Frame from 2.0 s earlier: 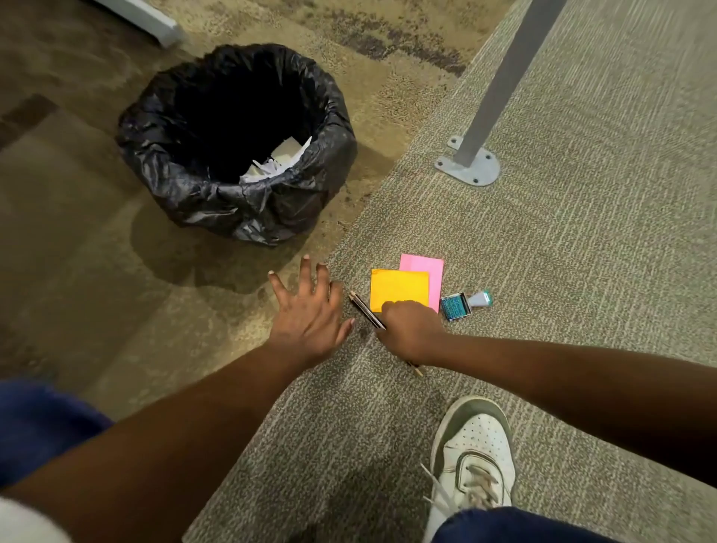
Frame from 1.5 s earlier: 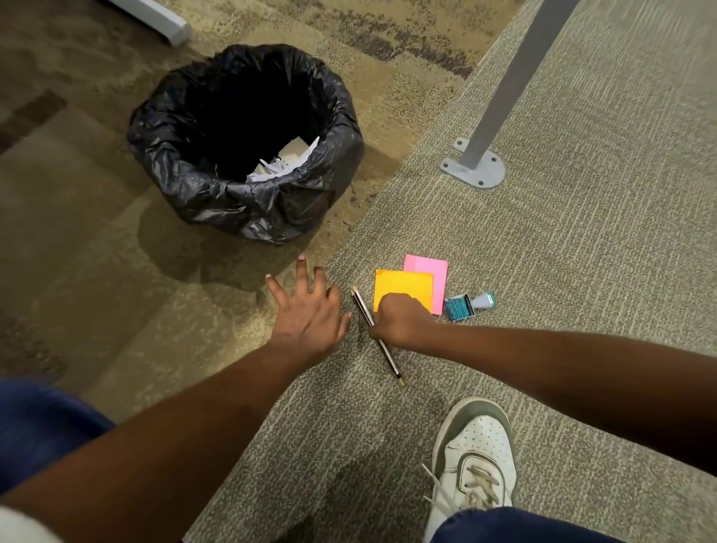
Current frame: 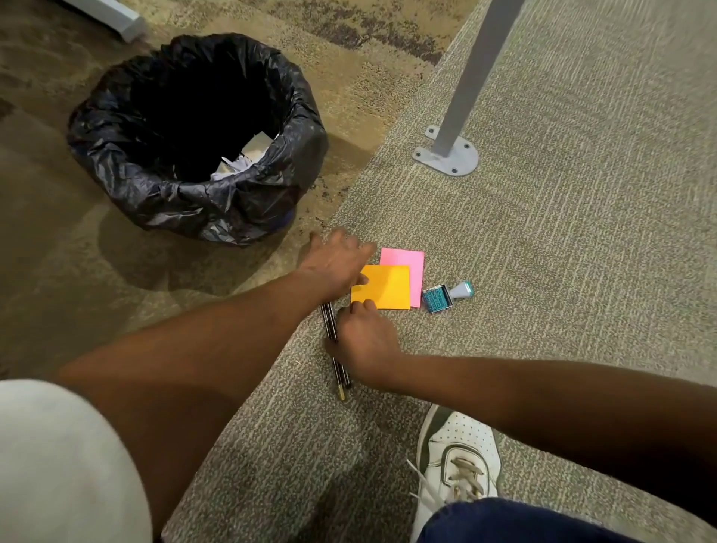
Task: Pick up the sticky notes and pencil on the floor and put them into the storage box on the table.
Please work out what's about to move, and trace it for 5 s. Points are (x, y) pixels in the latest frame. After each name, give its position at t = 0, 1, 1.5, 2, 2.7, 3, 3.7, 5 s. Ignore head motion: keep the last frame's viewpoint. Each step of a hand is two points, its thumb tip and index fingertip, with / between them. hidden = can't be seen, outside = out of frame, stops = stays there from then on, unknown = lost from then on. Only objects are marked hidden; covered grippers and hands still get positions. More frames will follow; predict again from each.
black pencils: (335, 349) (338, 352) (338, 334) (347, 326) (343, 338) (341, 339) (331, 317) hidden
orange and pink sticky notes: (387, 283) (402, 293) (392, 298) (364, 281) (348, 288) (351, 278) (326, 215) hidden
left hand: (366, 280)/(365, 248) (393, 267)/(426, 264) (380, 276)/(418, 266) (343, 281)/(369, 254) (331, 280)/(342, 272) (328, 275)/(343, 263) (302, 220)/(314, 212) unknown
right hand: (325, 338)/(346, 323) (334, 347)/(347, 332) (341, 350)/(353, 336) (362, 329)/(359, 328) (351, 335)/(348, 330) (351, 338)/(354, 335) (352, 317)/(352, 312) unknown

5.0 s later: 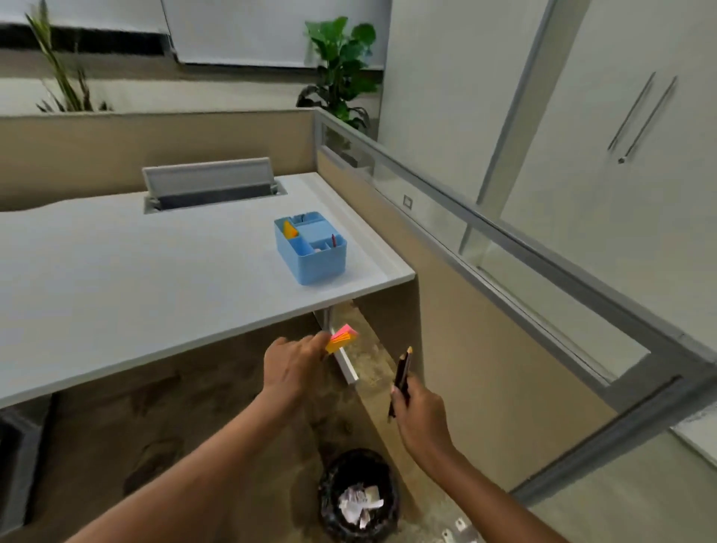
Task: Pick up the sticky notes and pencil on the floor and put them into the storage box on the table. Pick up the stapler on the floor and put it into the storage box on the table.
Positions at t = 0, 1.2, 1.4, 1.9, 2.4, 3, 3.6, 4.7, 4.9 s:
black pencils: (400, 383) (351, 208) (347, 211) (343, 219) (339, 230) (342, 238) (333, 239) stops
orange and pink sticky notes: (339, 338) (279, 214) (272, 207) (275, 211) (285, 216) (294, 230) (289, 229) stops
left hand: (320, 364)/(324, 348) (272, 205)/(264, 208) (268, 203)/(263, 202) (279, 209)/(271, 206) (286, 216)/(276, 213) (298, 223)/(283, 219) (318, 226)/(305, 212) outside/(433, 530) outside
right hand: (392, 388)/(392, 388) (346, 206)/(348, 206) (343, 207)/(344, 209) (336, 218)/(340, 221) (333, 230)/(336, 232) (335, 238)/(344, 236) (343, 248)/(359, 229) outside/(494, 512) outside

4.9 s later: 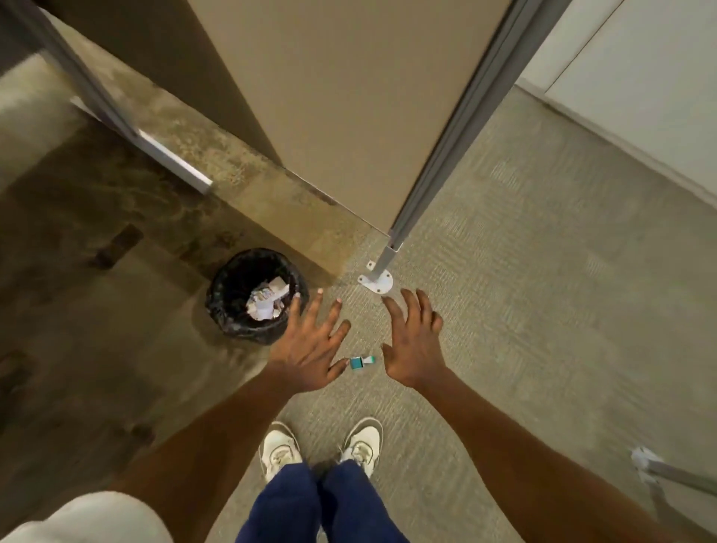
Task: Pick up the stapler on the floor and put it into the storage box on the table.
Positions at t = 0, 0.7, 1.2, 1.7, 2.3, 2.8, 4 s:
small teal and white stapler: (362, 362) (362, 362) (364, 355) (358, 351) (280, 275) hidden hidden
left hand: (346, 363)/(337, 325) (355, 381)/(344, 353) (356, 377)/(352, 354) (353, 366)/(352, 350) (301, 302)/(296, 269) (10, 126)/outside unknown
right hand: (382, 354)/(388, 299) (376, 386)/(374, 354) (369, 375)/(367, 357) (369, 366)/(371, 355) (337, 283)/(332, 267) (70, 67)/(35, 17) outside

